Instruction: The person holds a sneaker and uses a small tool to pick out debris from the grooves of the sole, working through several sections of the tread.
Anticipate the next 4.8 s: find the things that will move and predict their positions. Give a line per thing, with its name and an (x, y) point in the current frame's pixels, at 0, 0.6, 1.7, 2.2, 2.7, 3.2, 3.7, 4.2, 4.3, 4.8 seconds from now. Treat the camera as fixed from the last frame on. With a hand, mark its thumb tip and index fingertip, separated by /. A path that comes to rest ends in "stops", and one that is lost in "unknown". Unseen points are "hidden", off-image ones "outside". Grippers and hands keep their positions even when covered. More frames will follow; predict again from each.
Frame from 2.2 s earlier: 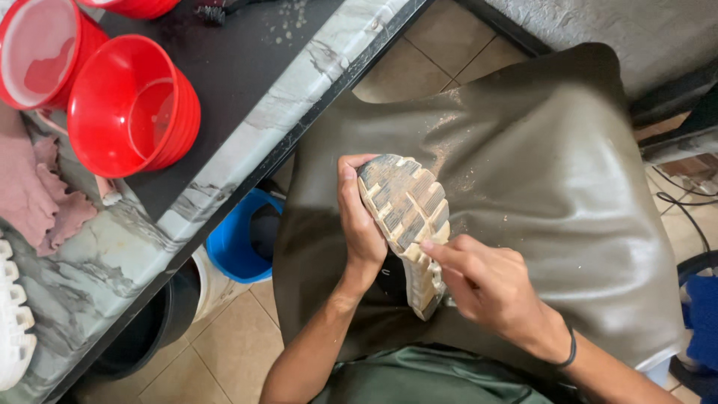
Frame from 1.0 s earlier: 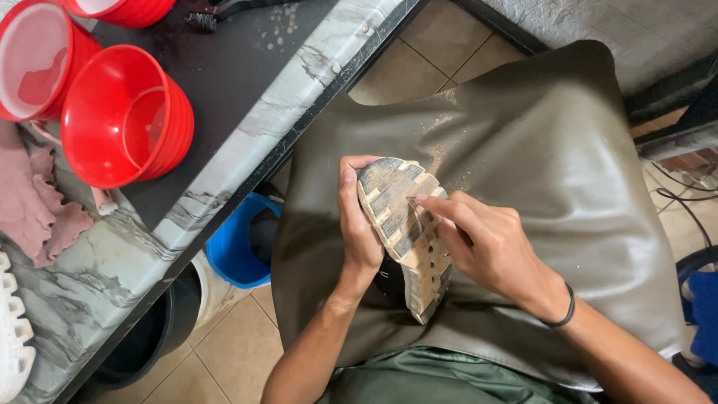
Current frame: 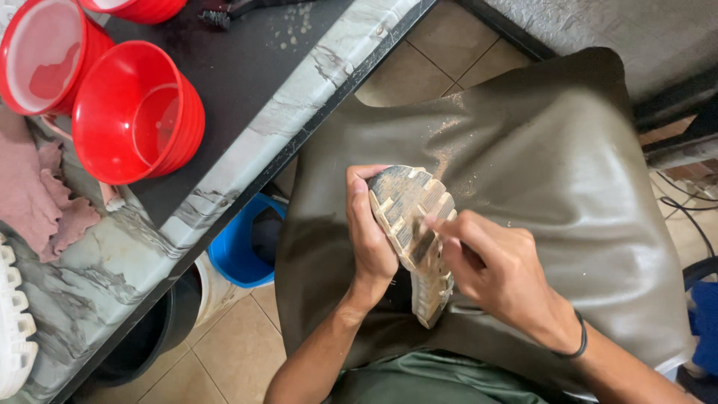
small metal pick tool: (435, 229) (423, 232) (415, 241) (422, 230) (430, 216) (421, 219) (411, 242) (433, 226) (429, 216) (417, 236)
right hand: (454, 238)/(432, 232) (448, 245)/(426, 237) (440, 258)/(421, 249) (449, 248)/(427, 239) (454, 234)/(435, 224) (446, 236)/(430, 228) (433, 259)/(417, 251) (449, 242)/(429, 232) (454, 232)/(436, 221) (440, 256)/(422, 247)

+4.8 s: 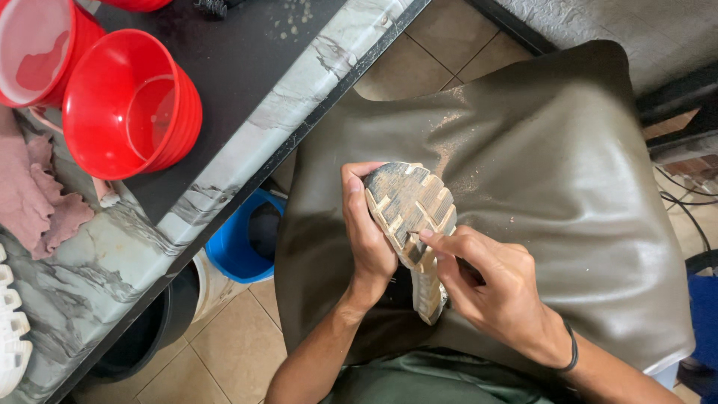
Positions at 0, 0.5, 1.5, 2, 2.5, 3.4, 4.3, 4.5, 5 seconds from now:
small metal pick tool: (422, 236) (434, 216) (434, 232) (435, 228) (394, 281) (455, 189) (465, 165) (450, 199) (457, 212)
left hand: (351, 191)/(385, 182) (350, 193)/(385, 184) (352, 199)/(386, 185) (351, 199)/(385, 186) (362, 193)/(394, 181) (363, 201)/(397, 188) (361, 192)/(396, 182) (360, 194)/(395, 185) (364, 200)/(401, 189)
right hand: (446, 256)/(427, 246) (456, 238)/(439, 227) (446, 251)/(438, 239) (447, 242)/(440, 236) (418, 295)/(415, 298) (462, 217)/(451, 210) (468, 191)/(465, 186) (459, 206)/(449, 208) (466, 213)/(459, 214)

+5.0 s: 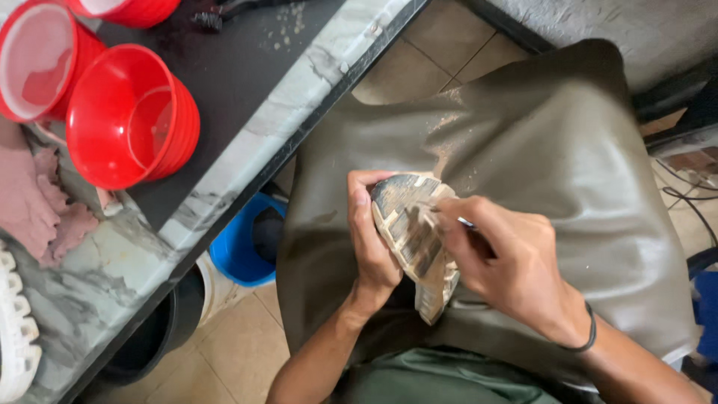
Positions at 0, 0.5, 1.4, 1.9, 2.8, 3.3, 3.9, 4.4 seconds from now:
sneaker with dirty tan sole: (417, 238) (414, 245) (420, 242) (419, 243) (409, 245) (414, 234) (409, 242) (408, 250)
small metal pick tool: (449, 215) (458, 213) (433, 219) (432, 212) (448, 210) (432, 211) (456, 186) (447, 207)
right hand: (457, 216)/(451, 218) (453, 214)/(452, 211) (446, 231)/(435, 232) (445, 223)/(436, 221) (464, 218)/(455, 220) (443, 235)/(438, 234) (457, 214)/(452, 214) (453, 227)/(452, 225)

